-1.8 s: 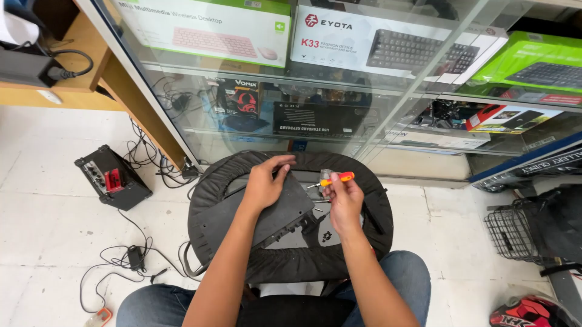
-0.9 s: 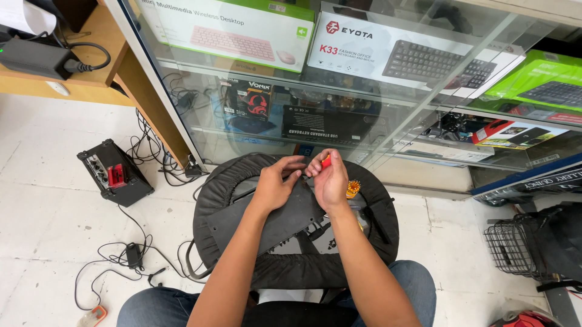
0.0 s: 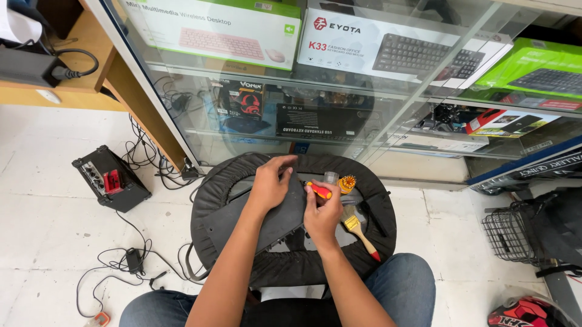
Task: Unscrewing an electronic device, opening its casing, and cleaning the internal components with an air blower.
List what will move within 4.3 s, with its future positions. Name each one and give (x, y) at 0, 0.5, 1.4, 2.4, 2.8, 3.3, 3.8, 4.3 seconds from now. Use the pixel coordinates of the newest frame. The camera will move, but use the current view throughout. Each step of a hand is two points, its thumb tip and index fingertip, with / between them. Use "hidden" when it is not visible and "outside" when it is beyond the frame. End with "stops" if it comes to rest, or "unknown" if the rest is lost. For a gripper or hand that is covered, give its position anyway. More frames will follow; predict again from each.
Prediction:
red and yellow screwdriver: (318, 189) (318, 190) (320, 190) (317, 193) (315, 197) (310, 198) (309, 194) (334, 172)
left hand: (289, 167)/(295, 155) (282, 167)/(295, 152) (280, 171)/(294, 153) (278, 171)/(292, 151) (279, 171)/(291, 151) (279, 171)/(291, 150) (279, 172)/(292, 152) (297, 178)/(291, 163)
right hand: (309, 186)/(318, 183) (308, 184)/(317, 185) (312, 186)/(320, 187) (305, 187)/(317, 190) (302, 191)/(317, 197) (300, 192)/(310, 198) (298, 187)/(308, 195) (328, 168)/(352, 160)

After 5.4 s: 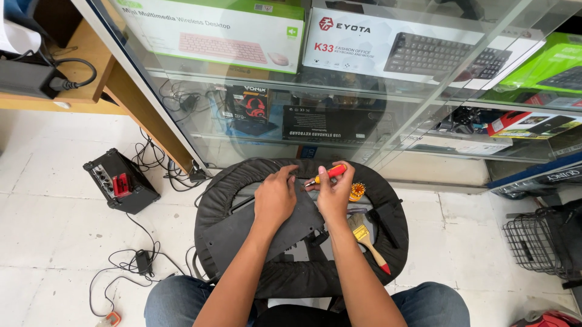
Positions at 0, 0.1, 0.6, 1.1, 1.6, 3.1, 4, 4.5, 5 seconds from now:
right hand: (325, 169)/(336, 163) (323, 169)/(336, 163) (319, 164)/(328, 159) (320, 166)/(331, 159) (327, 172)/(338, 168) (326, 174)/(336, 171) (331, 178)/(342, 175) (311, 184)/(327, 178) (307, 179)/(320, 172)

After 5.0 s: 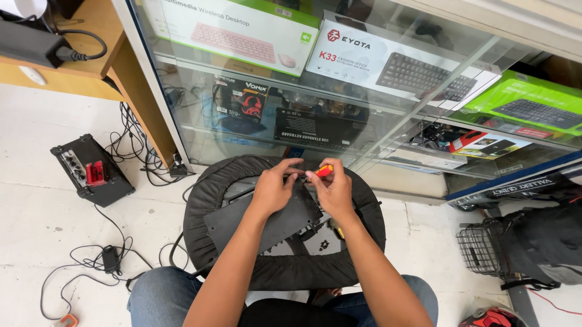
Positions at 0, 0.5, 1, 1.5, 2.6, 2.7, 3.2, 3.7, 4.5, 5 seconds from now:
red and yellow screwdriver: (321, 172) (321, 172) (316, 173) (321, 187) hidden hidden hidden hidden hidden hidden
left hand: (295, 176)/(302, 160) (295, 179)/(301, 162) (298, 183)/(305, 165) (285, 176)/(295, 160) (291, 180)/(287, 181) stops
right hand: (310, 173)/(322, 167) (308, 172)/(321, 167) (303, 177)/(315, 171) (312, 190)/(312, 186) (306, 186)/(306, 184) (305, 185)/(304, 184) (310, 183)/(309, 188) (309, 183)/(309, 184) (310, 184)/(314, 183) (312, 183)/(310, 190)

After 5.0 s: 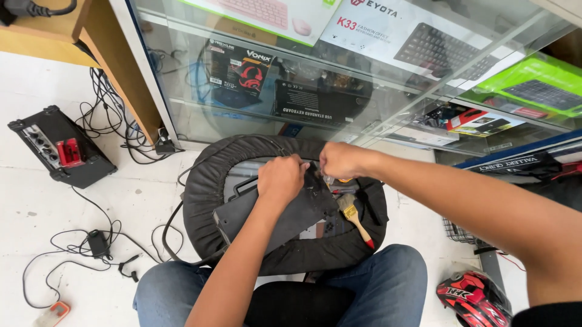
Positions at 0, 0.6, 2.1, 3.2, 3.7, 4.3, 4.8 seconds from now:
red and yellow screwdriver: hidden hidden hidden (352, 264) (397, 314) (363, 279) (349, 228)
left hand: (302, 168)/(297, 167) (303, 167)/(297, 167) (304, 169)/(299, 169) (366, 253)/(360, 248) (413, 326)/(409, 313) (340, 264)/(340, 272) (268, 261)/(242, 204)
right hand: (326, 171)/(323, 178) (329, 166)/(332, 172) (328, 177)/(323, 168) (354, 266)/(345, 249) (403, 318)/(390, 308) (367, 279)/(358, 272) (350, 233)/(345, 216)

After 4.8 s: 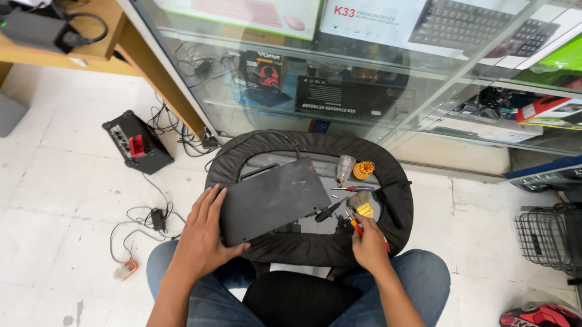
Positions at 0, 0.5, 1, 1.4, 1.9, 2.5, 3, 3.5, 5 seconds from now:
flat black electronic device: (273, 200) (273, 201) (272, 200) (270, 198) (271, 198) (271, 199) (271, 195) (265, 232) (266, 217)
red and yellow screwdriver: (356, 226) (352, 226) (347, 226) stops
left hand: (249, 245)/(224, 191) (242, 246)/(230, 191) (242, 248)/(226, 197) (239, 245)/(223, 197) (238, 245)/(222, 198) (193, 210)/(187, 197) (209, 209)/(212, 197) (190, 215)/(212, 220) (240, 260)/(221, 240)
right hand: (357, 232)/(354, 213) (317, 225)/(335, 201) (292, 220)/(321, 190) (288, 221)/(324, 191) (293, 216)/(320, 193) (312, 219)/(330, 192) (303, 168)/(313, 162) (261, 169)/(291, 173) (352, 195)/(354, 192)

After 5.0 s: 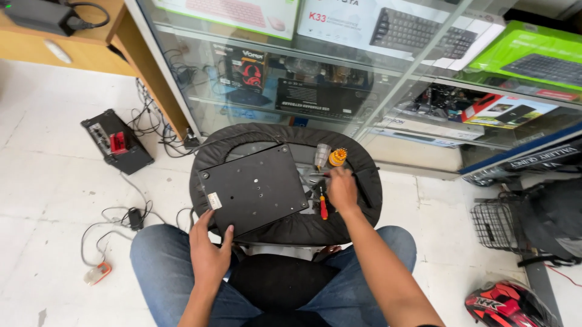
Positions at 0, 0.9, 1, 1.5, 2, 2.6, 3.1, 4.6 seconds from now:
gray and red utility knife: (329, 175) (335, 199) (327, 211) (333, 228) (324, 212) (320, 212) (321, 210) (316, 208)
left hand: (230, 229)/(212, 212) (230, 240)/(223, 230) (229, 239)/(223, 231) (252, 231)/(246, 226) (309, 214)/(303, 197) (308, 209)/(304, 201) (307, 207)/(304, 200) (314, 208)/(313, 204)
right hand: (329, 179)/(330, 177) (330, 201)/(330, 192) (321, 216)/(322, 206) (321, 225)/(327, 221) (322, 216)/(325, 211) (313, 214)/(319, 208) stops

